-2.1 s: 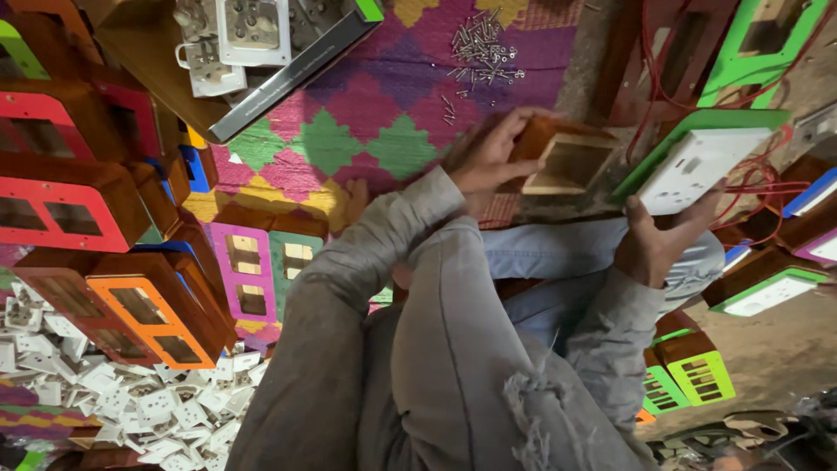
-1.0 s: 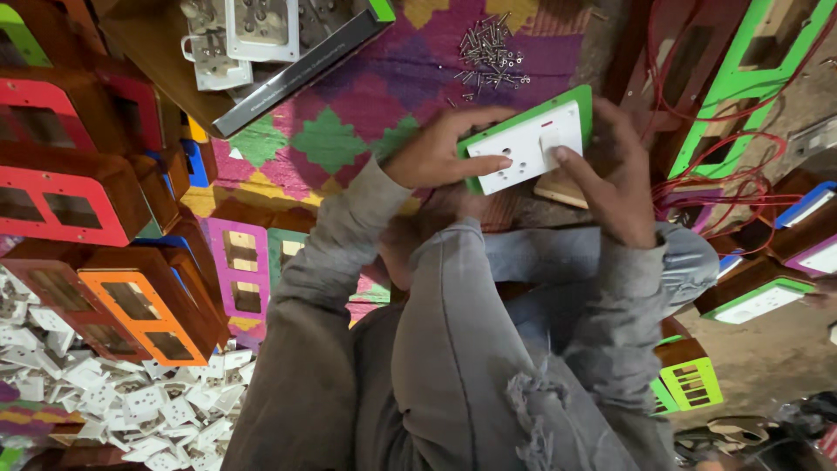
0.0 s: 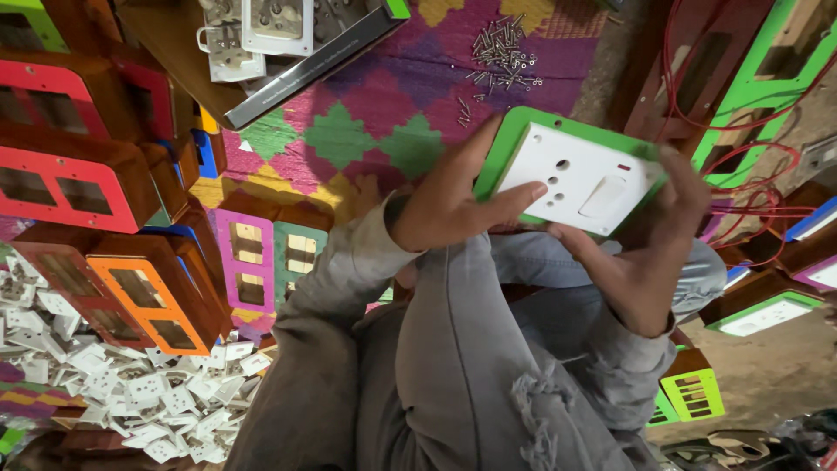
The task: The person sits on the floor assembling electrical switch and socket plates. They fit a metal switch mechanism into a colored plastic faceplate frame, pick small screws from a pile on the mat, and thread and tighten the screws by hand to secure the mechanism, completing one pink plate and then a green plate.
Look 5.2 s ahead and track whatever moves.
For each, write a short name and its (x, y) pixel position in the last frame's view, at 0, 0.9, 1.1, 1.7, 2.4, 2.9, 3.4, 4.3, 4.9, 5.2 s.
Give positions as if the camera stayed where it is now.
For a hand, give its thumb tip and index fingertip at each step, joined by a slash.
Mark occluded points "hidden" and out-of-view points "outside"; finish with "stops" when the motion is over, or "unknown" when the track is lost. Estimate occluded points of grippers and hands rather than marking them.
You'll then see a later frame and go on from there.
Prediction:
green faceplate with white switch socket: (574, 177) (420, 131) (428, 128) (461, 133) (463, 152) (454, 158) (494, 156) (519, 164) (488, 126) (436, 90)
left hand: (536, 195)/(537, 135) (400, 149)/(382, 110) (408, 147)/(390, 110) (437, 153)/(422, 109) (464, 170)/(454, 117) (472, 175)/(461, 112) (473, 174)/(459, 101) (492, 215)/(478, 104) (480, 183)/(436, 95) (430, 121)/(419, 89)
right hand: (547, 232)/(666, 155) (527, 52)/(539, 25) (518, 24)/outside outside (484, 155)/(499, 136) (474, 148)/(487, 129) (566, 79)/(548, 104) (600, 122)/(595, 145) (621, 59)/(585, 96) (547, 87)/(554, 78)

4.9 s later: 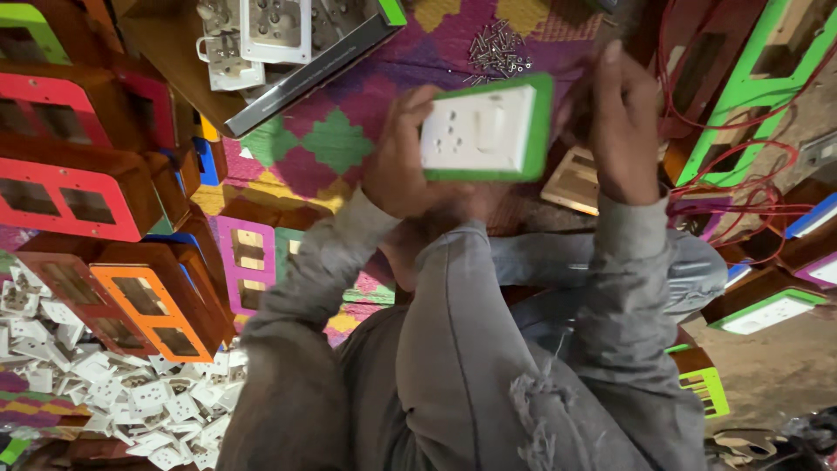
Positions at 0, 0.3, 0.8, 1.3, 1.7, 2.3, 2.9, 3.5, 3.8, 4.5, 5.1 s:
green faceplate with white switch socket: (485, 130) (433, 95) (432, 87) (433, 87) (438, 86) (450, 85) (444, 85) (446, 89) (438, 91) (440, 92) (448, 94)
small metal nut: hidden hidden hidden hidden (475, 135) (482, 132) (489, 127) (493, 126) (491, 129) stops
left hand: (479, 186)/(434, 100) (428, 126)/(417, 94) (396, 87)/(446, 81) (389, 93)/(457, 85) (391, 103)/(451, 86) (396, 113)/(457, 92) (393, 114)/(454, 93) (396, 129)/(462, 94) (388, 127)/(459, 101) (388, 132)/(455, 101) (393, 138)/(463, 106)
right hand: (616, 61)/(581, 98) (543, 90)/(551, 80) (516, 75)/(523, 69) (490, 137)/(496, 130) (481, 144)/(487, 133) (485, 141)/(492, 127) (483, 134)/(498, 131) (492, 140)/(501, 125) (478, 145)/(496, 145) (492, 150)/(514, 137) (493, 154)/(502, 135)

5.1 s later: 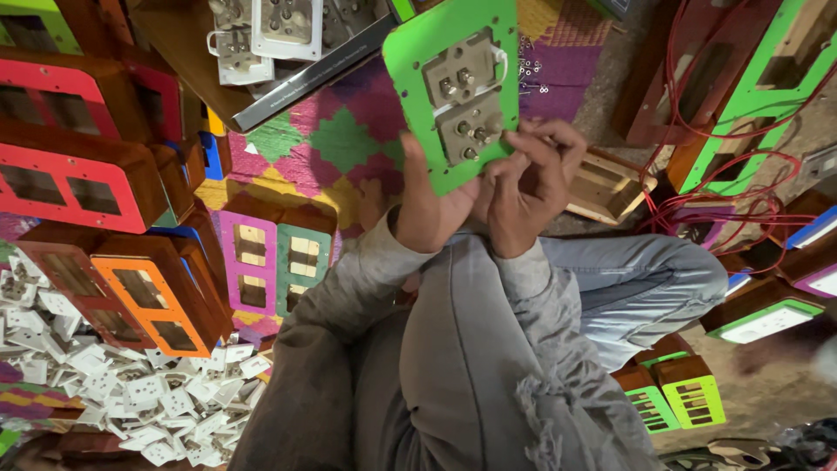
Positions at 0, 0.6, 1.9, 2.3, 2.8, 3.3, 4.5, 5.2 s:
green faceplate with white switch socket: (456, 96) (467, 97) (448, 147) (436, 155) (503, 185) (525, 182) (519, 173) (534, 178)
left hand: (401, 137)/(471, 108) (410, 147)/(476, 111) (453, 154)/(454, 127) (435, 149)/(442, 130) (500, 196)/(508, 161) (524, 198)/(525, 140) (524, 178)/(525, 136) (535, 203)/(542, 136)
right hand: (500, 156)/(509, 138) (505, 153)/(512, 140) (577, 100)/(575, 96) (533, 49)/(544, 31) (533, 31)/(530, 23) (538, 25)/outside (630, 114)/(634, 100) (573, 185)/(596, 179)

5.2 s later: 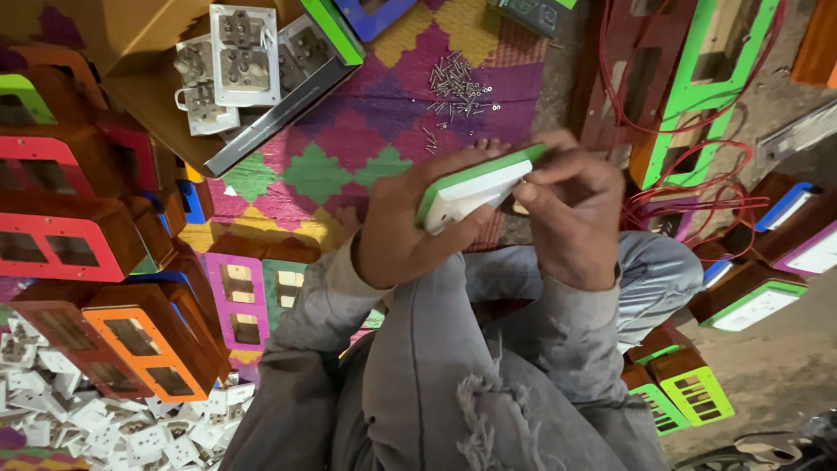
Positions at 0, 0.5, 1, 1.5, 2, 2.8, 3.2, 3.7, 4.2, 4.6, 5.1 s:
green faceplate with white switch socket: (477, 190) (454, 173) (473, 158) (468, 168) (365, 167) (393, 163) (405, 172) (407, 183) (406, 183) (404, 180) (398, 178)
small metal nut: hidden hidden hidden hidden hidden hidden (477, 146) (458, 157) (460, 155) (459, 151) (451, 148)
left hand: (483, 213)/(478, 151) (461, 169)/(461, 138) (497, 210)/(433, 97) (485, 247)/(481, 122) (298, 170)/(366, 122) (310, 162)/(411, 122) (319, 174)/(399, 132) (423, 201)/(412, 154) (322, 185)/(401, 147) (317, 185)/(391, 139) (312, 184)/(384, 140)
right hand: (518, 193)/(538, 184) (509, 170)/(517, 157) (520, 172)/(521, 153) (507, 177)/(510, 152) (504, 72)/(507, 59) (497, 91)/(506, 90) (480, 157)/(493, 142) (463, 163)/(471, 145) (460, 164)/(474, 152) (460, 174)/(471, 146) (448, 181)/(462, 165)

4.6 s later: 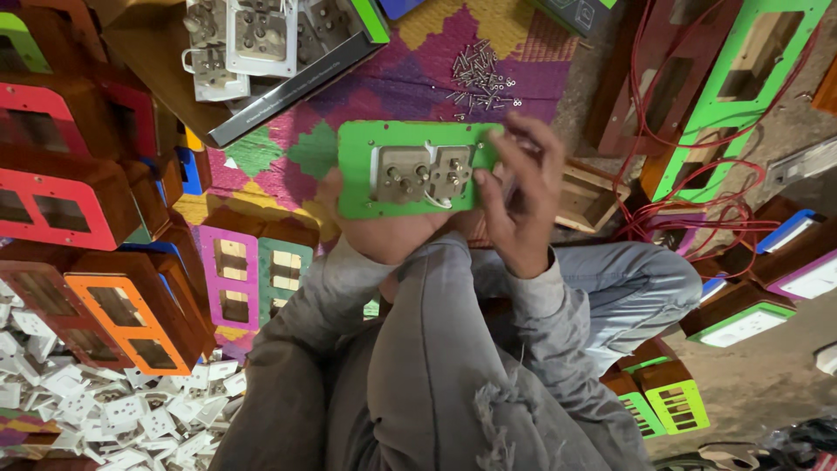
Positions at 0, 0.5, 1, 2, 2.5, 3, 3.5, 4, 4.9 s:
green faceplate with white switch socket: (418, 170) (412, 167) (408, 169) (441, 143) (397, 133) (427, 155) (457, 164) (471, 180) (470, 186)
small metal screw: hidden hidden hidden hidden hidden hidden hidden (562, 119) (465, 188)
left hand: (328, 166)/(409, 126) (322, 166)/(401, 126) (317, 168)/(396, 125) (424, 168)/(422, 123) (409, 132)/(406, 101) (450, 160)/(443, 130) (464, 188)/(450, 133) (468, 207)/(467, 145) (469, 219)/(463, 159)
right hand: (477, 170)/(493, 141) (464, 175)/(481, 160) (465, 179)/(486, 141) (470, 190)/(478, 144) (502, 120)/(507, 107) (495, 100)/(491, 77) (497, 86)/(506, 73) (560, 126)/(569, 94) (486, 176)/(490, 169)

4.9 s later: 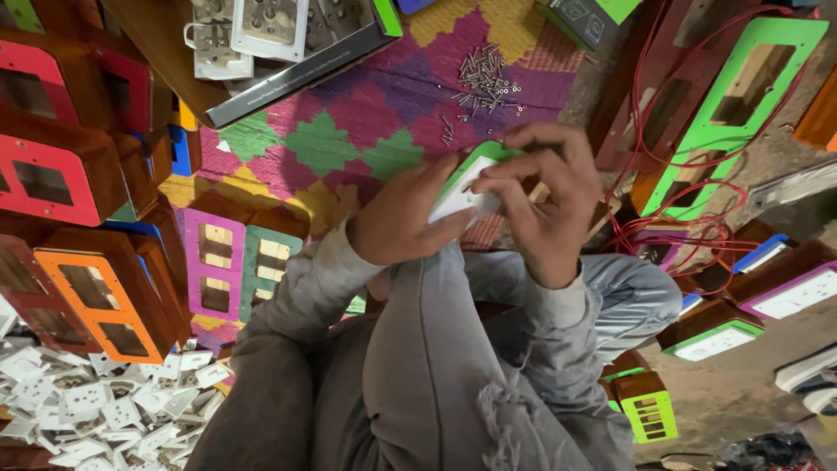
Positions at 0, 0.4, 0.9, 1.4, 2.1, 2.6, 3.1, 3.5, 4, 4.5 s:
green faceplate with white switch socket: (471, 187) (472, 183) (470, 185) (462, 188) (473, 161) (405, 142) (415, 144) (426, 149) (440, 163) (438, 165)
small metal nut: hidden hidden hidden hidden hidden hidden hidden hidden (485, 130) (495, 145)
left hand: (468, 220)/(466, 160) (459, 210)/(459, 151) (457, 210)/(458, 147) (454, 217)/(466, 144) (471, 207)/(482, 122) (368, 117)/(435, 91) (377, 115)/(442, 95) (383, 127)/(448, 119) (397, 146)/(454, 146) (400, 164)/(458, 153)
right hand: (489, 178)/(495, 171) (472, 175)/(506, 146) (479, 172)/(495, 141) (502, 160)/(502, 150) (522, 144)/(515, 139) (508, 53)/(510, 33) (511, 67)/(522, 63) (518, 114)/(530, 110) (490, 143)/(500, 130) (502, 150)/(514, 135)

